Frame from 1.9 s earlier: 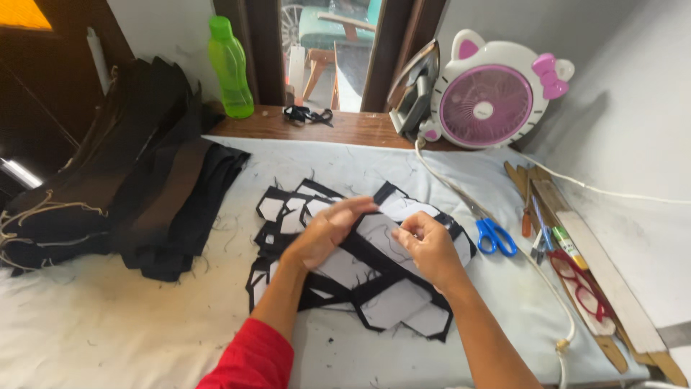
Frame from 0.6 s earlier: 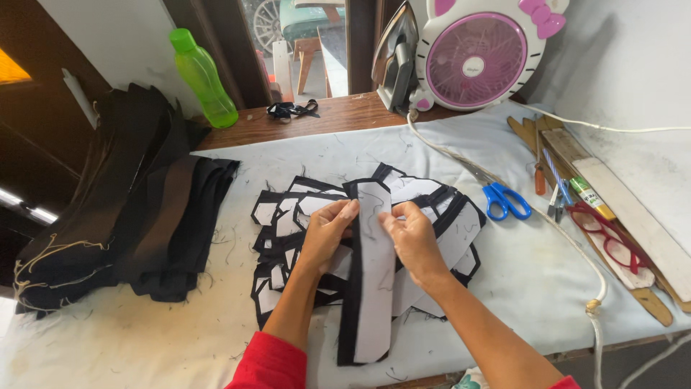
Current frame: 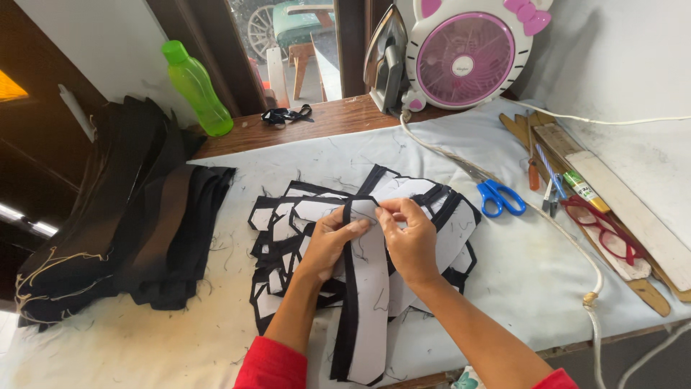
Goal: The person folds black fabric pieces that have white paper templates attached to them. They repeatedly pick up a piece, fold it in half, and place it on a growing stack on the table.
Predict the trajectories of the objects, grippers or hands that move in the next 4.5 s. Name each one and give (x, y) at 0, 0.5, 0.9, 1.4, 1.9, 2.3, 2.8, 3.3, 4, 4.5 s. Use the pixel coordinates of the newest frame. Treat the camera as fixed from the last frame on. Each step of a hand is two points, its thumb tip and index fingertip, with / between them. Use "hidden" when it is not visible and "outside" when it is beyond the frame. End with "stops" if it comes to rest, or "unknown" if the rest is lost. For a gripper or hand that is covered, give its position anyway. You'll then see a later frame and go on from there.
black fabric cuff piece with white backing: (365, 287) (360, 288) (358, 288) (367, 287) (365, 282) (371, 284) (365, 280) (372, 224) (372, 252) (389, 273)
left hand: (368, 220)/(365, 217) (359, 214)/(356, 215) (351, 211)/(344, 214) (369, 232)/(361, 220) (369, 227)/(367, 219) (366, 222)/(360, 216) (358, 232)/(363, 198) (341, 215)/(360, 192) (363, 220)/(358, 195) (361, 229)/(367, 201)
right hand: (378, 210)/(380, 208) (369, 217)/(361, 212) (366, 214)/(354, 210) (375, 213)/(370, 215) (374, 228)/(378, 221) (386, 223)/(387, 218) (370, 242)/(369, 236) (421, 215)/(414, 194) (362, 263)/(381, 285) (395, 216)/(397, 208)

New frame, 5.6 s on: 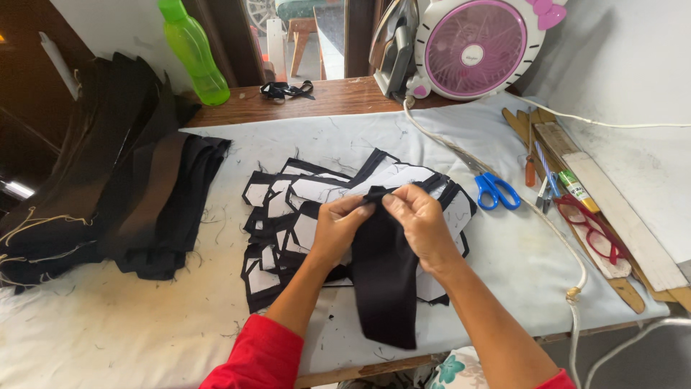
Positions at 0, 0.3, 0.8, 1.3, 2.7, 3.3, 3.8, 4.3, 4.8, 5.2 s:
black fabric cuff piece with white backing: (384, 265) (387, 260) (398, 258) (395, 261) (394, 262) (340, 203) (345, 187) (379, 187) (385, 194) (372, 193)
left hand: (372, 206)/(374, 202) (371, 205)/(376, 207) (389, 222)/(388, 214) (388, 219)/(389, 210) (362, 193)/(382, 197) (290, 183)/(295, 176) (279, 182)/(279, 175) (321, 174)/(322, 194) (319, 180)/(319, 180) (301, 198)/(305, 190)
right hand: (389, 198)/(389, 202) (392, 195)/(396, 204) (403, 187)/(403, 200) (402, 186)/(403, 198) (418, 208)/(413, 209) (378, 224)/(368, 196) (407, 190)/(401, 192) (443, 176)/(438, 181) (445, 181)/(442, 183) (433, 192)/(449, 195)

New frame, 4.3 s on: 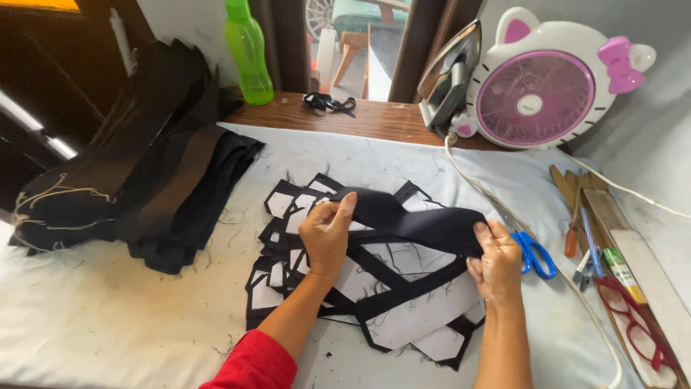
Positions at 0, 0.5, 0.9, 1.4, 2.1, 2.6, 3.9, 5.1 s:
black fabric cuff piece with white backing: (410, 223) (415, 232) (401, 227) (405, 231) (397, 233) (180, 157) (187, 171) (187, 171)
black fabric cuff piece with white backing: (424, 308) (424, 308) (424, 308) (424, 308) (424, 308) (424, 308) (424, 308) (411, 267)
left hand: (354, 198)/(350, 218) (350, 203)/(350, 202) (329, 219)/(333, 211) (339, 219)/(336, 216) (327, 227)/(338, 215) (155, 199)/(144, 177) (333, 203)/(336, 188) (334, 196)/(357, 187)
right hand: (481, 224)/(474, 228) (482, 231)/(478, 232) (466, 239)/(484, 247) (474, 234)/(496, 252) (473, 248)/(474, 248) (472, 233)/(464, 222) (382, 246)/(388, 230) (409, 287)/(417, 262)

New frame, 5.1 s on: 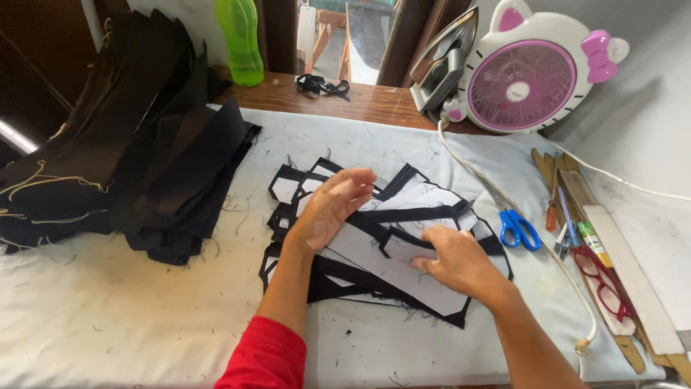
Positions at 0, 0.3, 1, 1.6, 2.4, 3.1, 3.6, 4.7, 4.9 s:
black fabric cuff piece with white backing: (416, 246) (435, 245) (398, 244) (380, 257) (400, 246) (396, 257) (398, 264) (372, 277) (383, 267)
left hand: (351, 180)/(369, 170) (364, 183)/(380, 174) (365, 244)/(377, 242) (373, 209)/(381, 194) (356, 183)/(339, 161) (380, 189)/(371, 194) (393, 193)/(392, 193) (393, 207)/(389, 200) (397, 207)/(393, 198)
right hand: (415, 265)/(421, 241) (450, 166)/(448, 179) (454, 191)/(442, 199) (394, 253)/(397, 249) (395, 221)/(389, 216) (404, 200)/(403, 182) (409, 194)/(407, 182) (394, 218)/(389, 209) (405, 205)/(399, 205)

